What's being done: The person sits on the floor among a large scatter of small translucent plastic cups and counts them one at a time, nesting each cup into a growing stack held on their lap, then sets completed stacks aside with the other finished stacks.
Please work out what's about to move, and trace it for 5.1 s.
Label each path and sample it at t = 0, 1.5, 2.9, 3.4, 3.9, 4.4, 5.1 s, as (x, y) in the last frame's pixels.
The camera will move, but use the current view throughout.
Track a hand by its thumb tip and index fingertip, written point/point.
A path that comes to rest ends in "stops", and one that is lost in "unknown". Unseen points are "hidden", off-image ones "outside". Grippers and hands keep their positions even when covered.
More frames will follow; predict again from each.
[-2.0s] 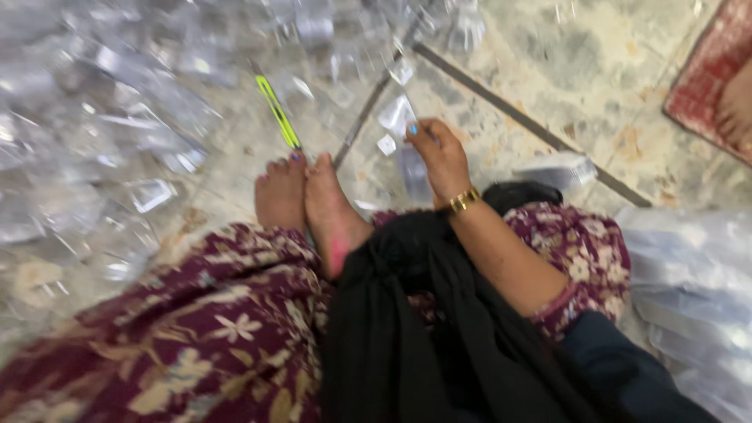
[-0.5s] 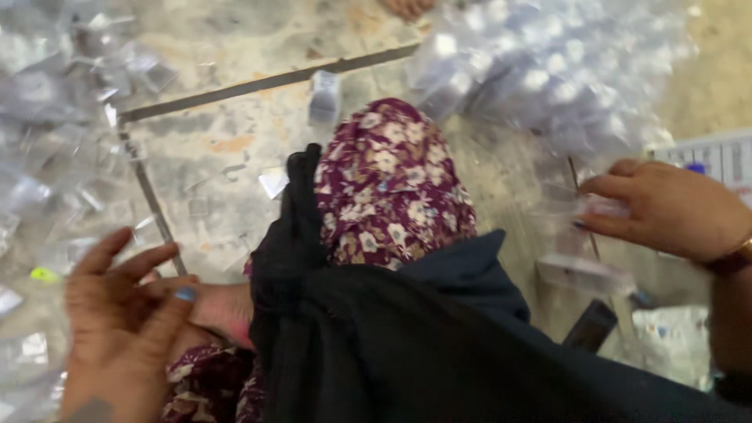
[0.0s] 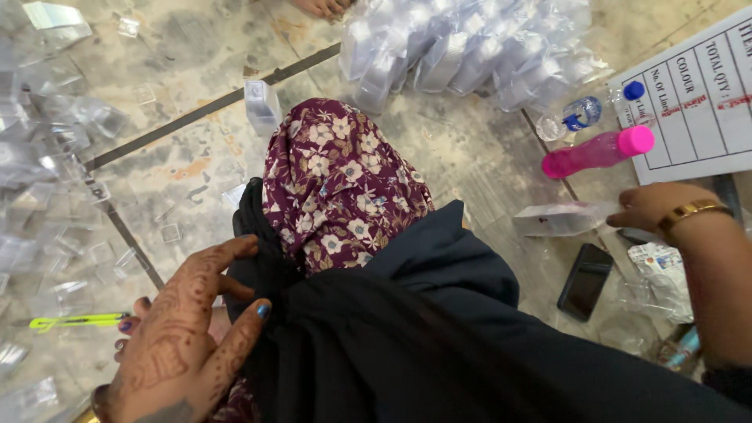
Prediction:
tall stack of clear plastic cups: hidden (233, 273) (246, 238) (233, 251) (211, 240) (208, 239) (234, 208)
left hand: (257, 312)/(246, 243) (192, 332)/(180, 302) (133, 283)/(111, 283) (164, 306)/(154, 297) (180, 271)/(170, 262) (160, 282)/(158, 277) (239, 286)/(239, 264)
right hand: (614, 224)/(628, 218) (235, 289)/(217, 277) (204, 225)/(208, 234) (196, 248)/(178, 244) (210, 258)/(172, 233) (206, 257)/(175, 228) (193, 191)/(191, 180)

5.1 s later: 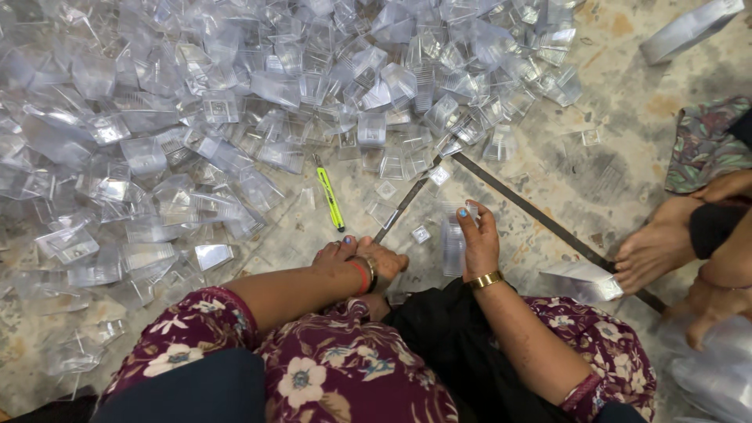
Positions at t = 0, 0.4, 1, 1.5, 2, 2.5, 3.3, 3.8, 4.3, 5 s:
tall stack of clear plastic cups: (454, 247) (448, 246) (437, 246) (425, 251) (426, 254) (438, 258) (443, 258) (442, 258) (419, 280) (407, 304)
short stack of clear plastic cups: hidden hidden hidden hidden hidden hidden (258, 180) (306, 195) (373, 237) (368, 270)
left hand: (385, 279)/(402, 268) (381, 188)/(391, 176) (381, 169)/(382, 167) (402, 227)/(400, 219) (401, 239)/(400, 234) (383, 229)/(381, 212) (268, 196)/(258, 182) (296, 185)/(294, 179) (355, 235)/(359, 227) (359, 256)/(366, 260)
right hand: (461, 213)/(466, 203) (459, 214)/(460, 205) (432, 233)/(438, 206) (415, 253)/(417, 220) (422, 247)/(420, 215) (462, 217)/(440, 209) (459, 215)/(443, 225) (462, 215)/(442, 226) (413, 264)/(405, 236) (393, 289)/(378, 253)

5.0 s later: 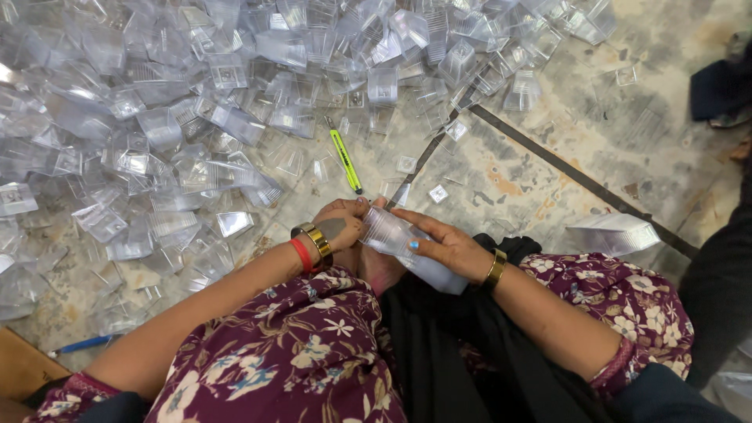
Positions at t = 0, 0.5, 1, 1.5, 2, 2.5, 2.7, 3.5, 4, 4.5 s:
yellow-green utility knife: (344, 159) (344, 159) (344, 159) (344, 159) (344, 159) (344, 159) (344, 159) (344, 159) (344, 159) (389, 142)
tall stack of clear plastic cups: (428, 263) (425, 247) (430, 245) (456, 222) (585, 227) (613, 232) stops
small stack of clear plastic cups: hidden hidden hidden hidden hidden (337, 202) (355, 212) (388, 263) (377, 273) (367, 289)
left hand: (377, 219)/(385, 223) (386, 208)/(389, 209) (380, 204)/(380, 205) (340, 188)/(340, 186) (313, 194)/(313, 190) (316, 197)/(317, 194) (336, 204)/(340, 197) (366, 261)/(369, 260) (374, 219)/(365, 205) (357, 283)/(359, 286)
right hand: (412, 248)/(395, 213) (415, 236)/(405, 204) (419, 230)/(411, 200) (468, 178)/(451, 172) (521, 213)/(532, 202) (560, 222)/(574, 206) (537, 202)/(558, 185) (418, 239)/(402, 221) (375, 186)/(361, 165) (419, 164)/(414, 159)

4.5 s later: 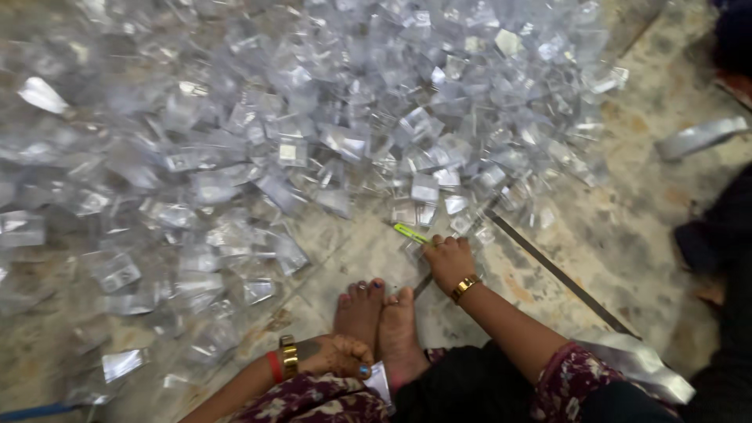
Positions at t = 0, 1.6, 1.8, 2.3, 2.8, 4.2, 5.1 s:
yellow-green utility knife: (415, 235) (459, 336) (459, 342) stops
small stack of clear plastic cups: (377, 381) hidden hidden hidden hidden (409, 347) (441, 301)
left hand: (368, 373)/(368, 376) (377, 307)/(367, 296) (377, 303)/(357, 291) unknown
right hand: (434, 257)/(429, 252) (475, 343)/(467, 332) (448, 329)/(444, 309) (451, 270)/(457, 240) (486, 194)/(526, 159) (445, 276)/(449, 255) (443, 316)/(439, 295)

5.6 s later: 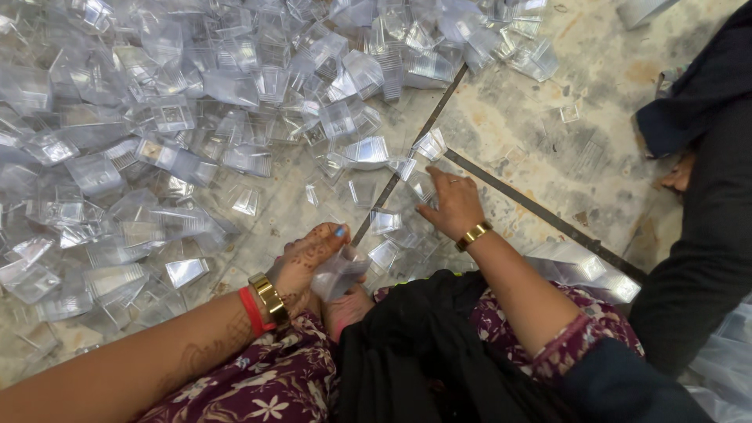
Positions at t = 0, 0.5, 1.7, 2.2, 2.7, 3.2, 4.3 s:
small stack of clear plastic cups: (338, 275) (345, 259) (336, 259) (320, 267) (321, 269) (331, 277) (339, 269)
clear plastic cup: (424, 192) (386, 258) hidden hidden hidden hidden hidden
left hand: (342, 233)/(352, 238) (370, 275)/(355, 238) (351, 283)/(333, 237) (340, 288)/(321, 245) (339, 287)/(323, 244) (349, 299)/(339, 249) (352, 286)/(352, 234)
right hand: (417, 206)/(428, 166) (413, 251)/(394, 236) (385, 251)/(370, 244) (408, 252)/(405, 240) (391, 257)/(393, 248) (407, 250)/(416, 246) (419, 236)/(407, 231)

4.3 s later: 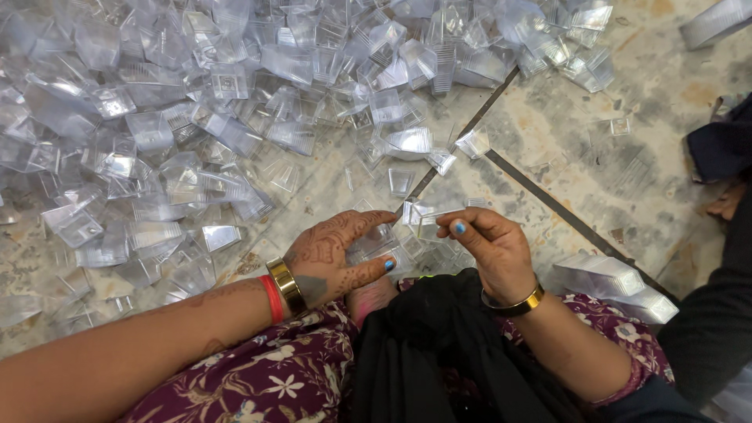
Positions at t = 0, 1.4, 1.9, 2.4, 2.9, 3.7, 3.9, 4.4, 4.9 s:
small stack of clear plastic cups: (376, 249) (375, 253) (385, 279) (372, 286) (330, 292) (392, 265) (410, 315) (396, 253) (406, 286)
clear plastic cup: (436, 220) (441, 221) (433, 237) (435, 218) (405, 226) (529, 395) outside outside outside
left hand: (389, 267)/(392, 217) (388, 276)/(389, 228) (389, 297)/(401, 249) (373, 305)/(387, 261) (330, 309)/(353, 261) (377, 270)/(410, 247) (400, 313)/(431, 294) (379, 254)/(412, 244) unknown
right hand: (457, 228)/(445, 222) (465, 227)/(459, 222) (445, 241)/(436, 233) (448, 229)/(445, 222) (433, 237)/(417, 235) outside/(363, 396) (369, 406)/(366, 374) outside outside

